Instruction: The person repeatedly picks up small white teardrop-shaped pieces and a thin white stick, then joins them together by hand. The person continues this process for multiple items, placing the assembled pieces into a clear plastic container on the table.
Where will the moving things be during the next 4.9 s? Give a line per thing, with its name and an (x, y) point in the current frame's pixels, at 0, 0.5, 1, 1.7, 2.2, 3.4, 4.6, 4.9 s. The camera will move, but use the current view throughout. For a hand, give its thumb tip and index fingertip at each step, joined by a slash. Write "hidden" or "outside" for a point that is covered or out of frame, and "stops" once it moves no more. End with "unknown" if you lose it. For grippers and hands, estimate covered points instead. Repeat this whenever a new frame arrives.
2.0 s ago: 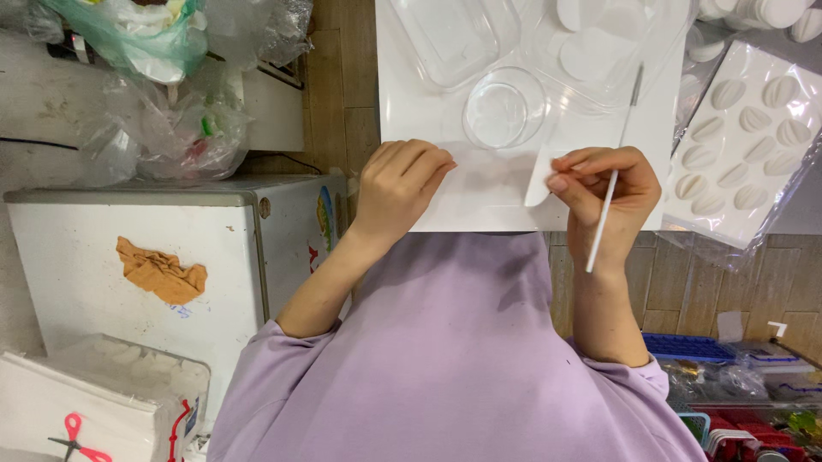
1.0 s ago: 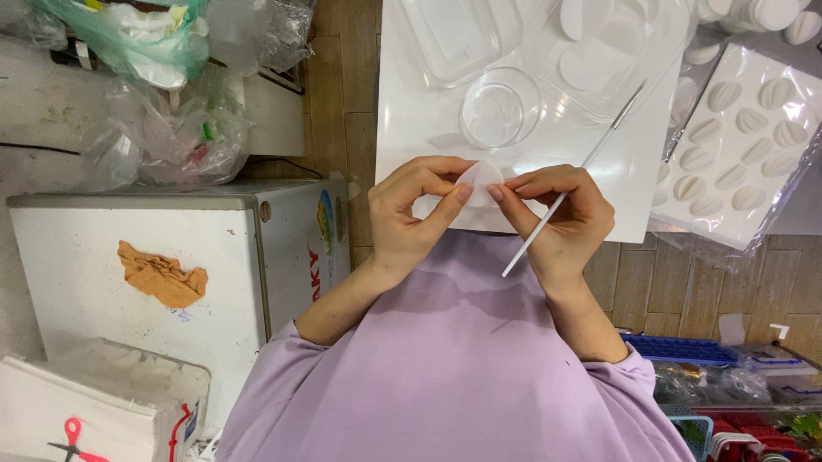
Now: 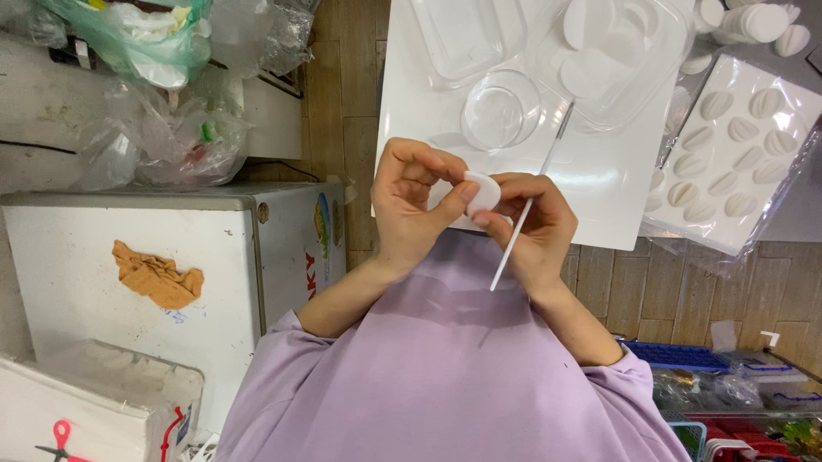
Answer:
thin white brush: (532, 196) (548, 158) (582, 129) (573, 246) (548, 194) (555, 186) stops
folded white paper stack: (482, 193) (475, 186) (444, 169) (448, 182) (500, 249) (480, 192) stops
left hand: (470, 188)/(439, 162) (455, 193)/(452, 185) (430, 174)/(434, 149) (432, 178)/(444, 156) (487, 236)/(496, 216) (461, 185)/(452, 191) (477, 203)/(463, 196) (464, 182)/(455, 164)
right hand: (475, 213)/(496, 193) (506, 171)/(506, 118) (543, 120)/(544, 110) (552, 247)/(536, 230) (503, 229)/(502, 215) (498, 191)/(508, 179) (496, 190)/(507, 182) (493, 197)/(506, 189)

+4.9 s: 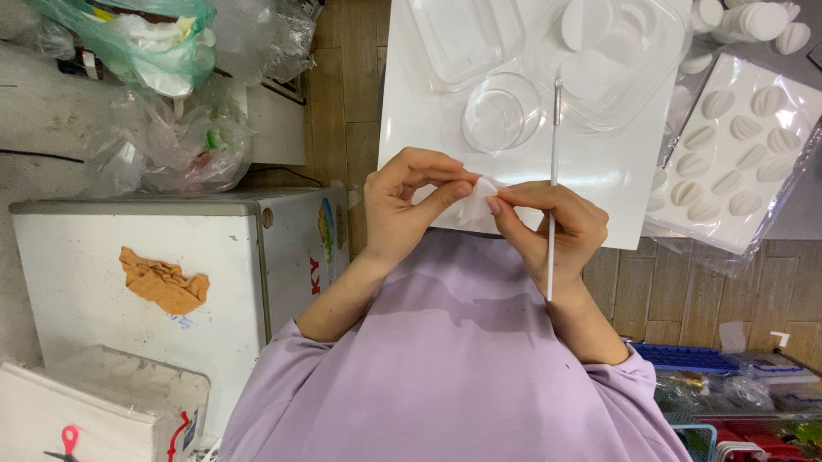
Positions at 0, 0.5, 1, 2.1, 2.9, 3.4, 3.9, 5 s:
thin white brush: (554, 186) (546, 192) (521, 197) (646, 170) (621, 23) (626, 24) (631, 22) (590, 155)
folded white paper stack: (483, 195) (475, 205) (469, 217) hidden (459, 170) stops
left hand: (466, 184)/(457, 166) (469, 198)/(442, 165) (475, 203)/(454, 179) (456, 193)/(461, 166) (431, 174)/(424, 154) (431, 170)/(426, 152) (431, 171)/(424, 152) (497, 157)/(495, 129)
right hand: (496, 199)/(508, 191) (488, 205)/(500, 194) (474, 216)/(481, 212) (673, 190)/(653, 125) (567, 54)/(595, 21) (582, 54)/(589, 43) (584, 46)/(586, 48) (520, 194)/(526, 165)

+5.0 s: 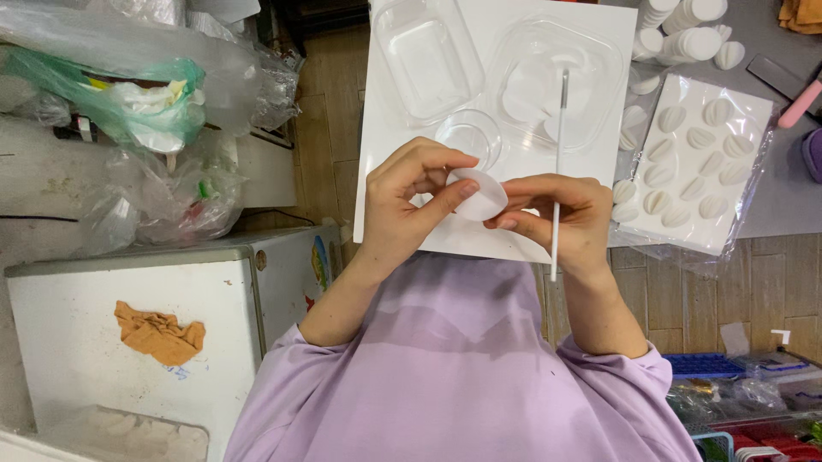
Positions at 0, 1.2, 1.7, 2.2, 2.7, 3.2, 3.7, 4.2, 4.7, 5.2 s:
thin white brush: (559, 175) (585, 191) (567, 195) (547, 228) (529, 131) (606, 249) (623, 230) (638, 281) (461, 270) (536, 262)
folded white paper stack: (437, 198) (437, 198) (437, 198) (437, 198) (437, 198) hidden hidden hidden hidden (473, 237)
white paper disc: (477, 194) (508, 222) (496, 244) (450, 236) (402, 214) (455, 234) (459, 242) (431, 225) (382, 198) (430, 214)
left hand: (473, 183)/(468, 159) (490, 252)/(493, 232) (489, 271)/(472, 230) (430, 265)/(440, 221) (374, 229)/(393, 206) (420, 239)/(446, 224) (424, 247)/(450, 230) (406, 233)/(428, 210) (361, 209)/(380, 186) (410, 223)/(429, 198)
right hand: (499, 216)/(502, 188) (516, 225)/(532, 200) (510, 236)/(515, 215) (549, 282)/(516, 231) (507, 124)/(515, 132) (697, 273)/(601, 255) (700, 250)/(622, 228) (553, 271)/(535, 245) (447, 259)/(431, 240) (499, 248)/(502, 250)

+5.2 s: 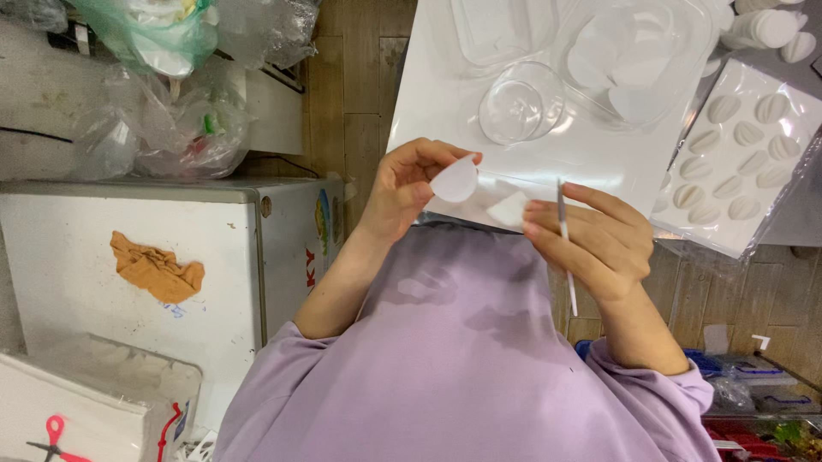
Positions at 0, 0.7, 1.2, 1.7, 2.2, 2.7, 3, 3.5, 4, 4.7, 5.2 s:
thin white brush: (565, 244) (548, 252) (577, 243) (581, 235) (546, 209) (564, 203) (581, 89) (611, 221) (593, 243) (621, 225) (635, 222)
folded white paper stack: (509, 209) (508, 226) (510, 228) (515, 219) (491, 199) (492, 187) (452, 170) (465, 170) (470, 178) (566, 231) (600, 213)
white paper disc: (455, 180) (499, 219) (506, 217) (512, 211) hidden hidden hidden hidden hidden hidden hidden
left hand: (434, 187)/(455, 163) (478, 238)/(495, 204) (486, 215)/(494, 211) (499, 215)/(503, 207) (500, 208)/(495, 196) (466, 192)/(470, 180) (441, 162)/(443, 148) (453, 157)/(460, 149) (457, 163)/(464, 156) (545, 141)/(555, 134) (550, 53)/(551, 39)
right hand: (527, 225)/(531, 227) (522, 240)/(533, 257) (535, 236)/(546, 247) (536, 209)/(560, 250) (497, 206)/(521, 183) (519, 185)/(513, 148) (524, 91)/(539, 91) (581, 205)/(588, 194) (551, 232)/(562, 224) (585, 225)/(593, 223) (620, 210)/(622, 209)

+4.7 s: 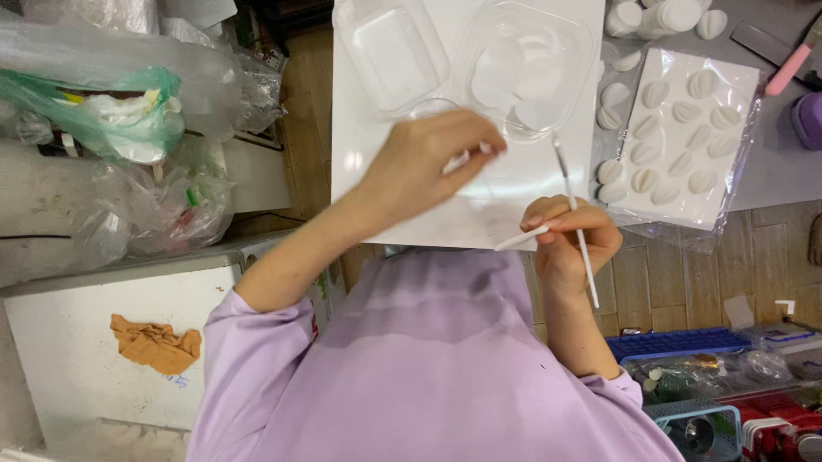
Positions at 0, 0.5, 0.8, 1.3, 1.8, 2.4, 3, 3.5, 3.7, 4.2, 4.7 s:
thin white brush: (575, 221) (595, 215) (606, 199) (583, 185) (575, 190) (577, 199) (562, 188) (531, 144) (488, 139) (559, 219) (561, 261)
folded white paper stack: (521, 237) (555, 213) (545, 187) (508, 170) (507, 170) (508, 202) (493, 189) (414, 181) (410, 184) (426, 195) (430, 197)
white paper disc: hidden hidden (506, 98) (498, 166) (502, 167) hidden hidden hidden hidden hidden hidden
left hand: (486, 158)/(492, 150) (485, 76)/(481, 64) (492, 101)/(483, 105) (478, 164)/(469, 178) (491, 192)/(482, 182) (503, 210)/(514, 172) (473, 195)/(467, 186) (407, 172)/(406, 152) (399, 174)/(401, 158) (414, 180)/(422, 166) (421, 180)/(429, 167)
right hand: (542, 228)/(551, 224) (577, 206)/(581, 204) (563, 182)/(584, 186) (524, 169)/(554, 173) (519, 175)/(546, 180) (513, 209)/(543, 206) (509, 183)/(520, 176) (475, 142)/(475, 129) (452, 148)/(457, 140) (521, 214)/(512, 197) (516, 255)/(500, 239)

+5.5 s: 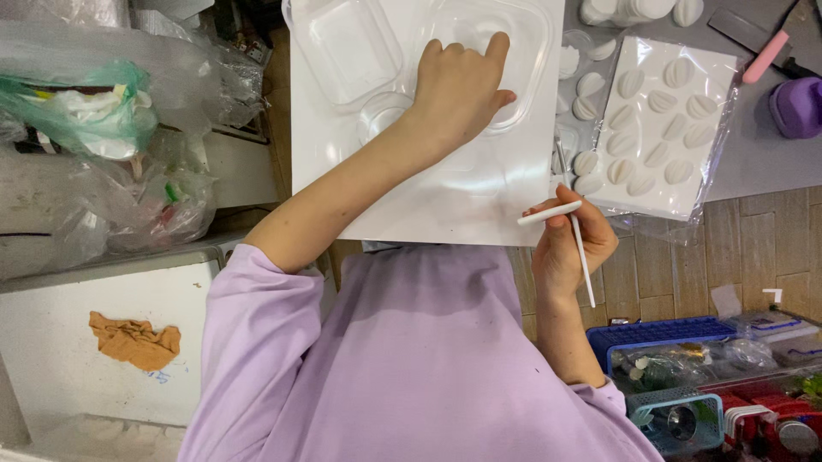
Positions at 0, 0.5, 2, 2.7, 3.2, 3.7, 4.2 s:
thin white brush: (574, 221) (578, 216) (552, 229) (537, 230) (531, 226) (530, 226) (521, 232)
folded white paper stack: (550, 213) (549, 204) (492, 218) (472, 212) (472, 207) (474, 213) (464, 233)
left hand: (508, 97)/(492, 53) (497, 139)/(493, 107) (451, 196)/(447, 194) (445, 210)/(439, 217) (452, 219)/(441, 220) (449, 209)/(454, 189) (463, 237)/(469, 202)
right hand: (556, 218)/(561, 192) (554, 209)/(561, 185) (502, 219)/(528, 212) (483, 212)/(499, 202) (479, 207)/(496, 198) (484, 217)/(500, 210) (469, 251)/(488, 227)

